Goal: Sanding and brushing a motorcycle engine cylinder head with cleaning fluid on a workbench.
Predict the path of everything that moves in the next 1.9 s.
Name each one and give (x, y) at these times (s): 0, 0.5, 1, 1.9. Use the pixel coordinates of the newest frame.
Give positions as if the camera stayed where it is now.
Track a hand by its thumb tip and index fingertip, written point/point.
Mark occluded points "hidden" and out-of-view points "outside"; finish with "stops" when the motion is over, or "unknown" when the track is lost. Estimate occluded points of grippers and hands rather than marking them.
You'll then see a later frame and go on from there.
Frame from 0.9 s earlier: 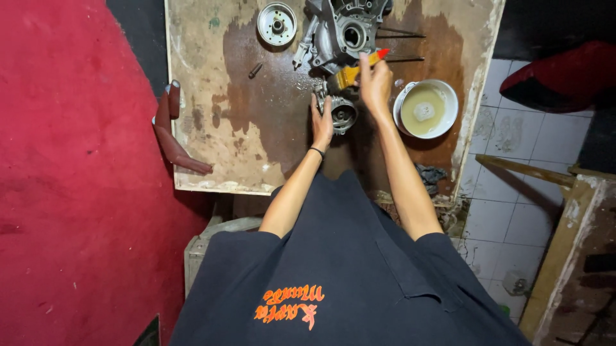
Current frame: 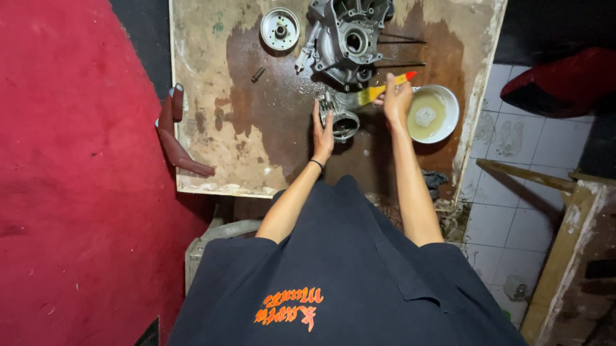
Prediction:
yellow paintbrush with red-tipped handle: (382, 89) (369, 92) (375, 92) (368, 96)
right hand: (390, 71)/(386, 81) (369, 84)/(371, 87) (375, 84)/(376, 87) (368, 87)/(365, 90)

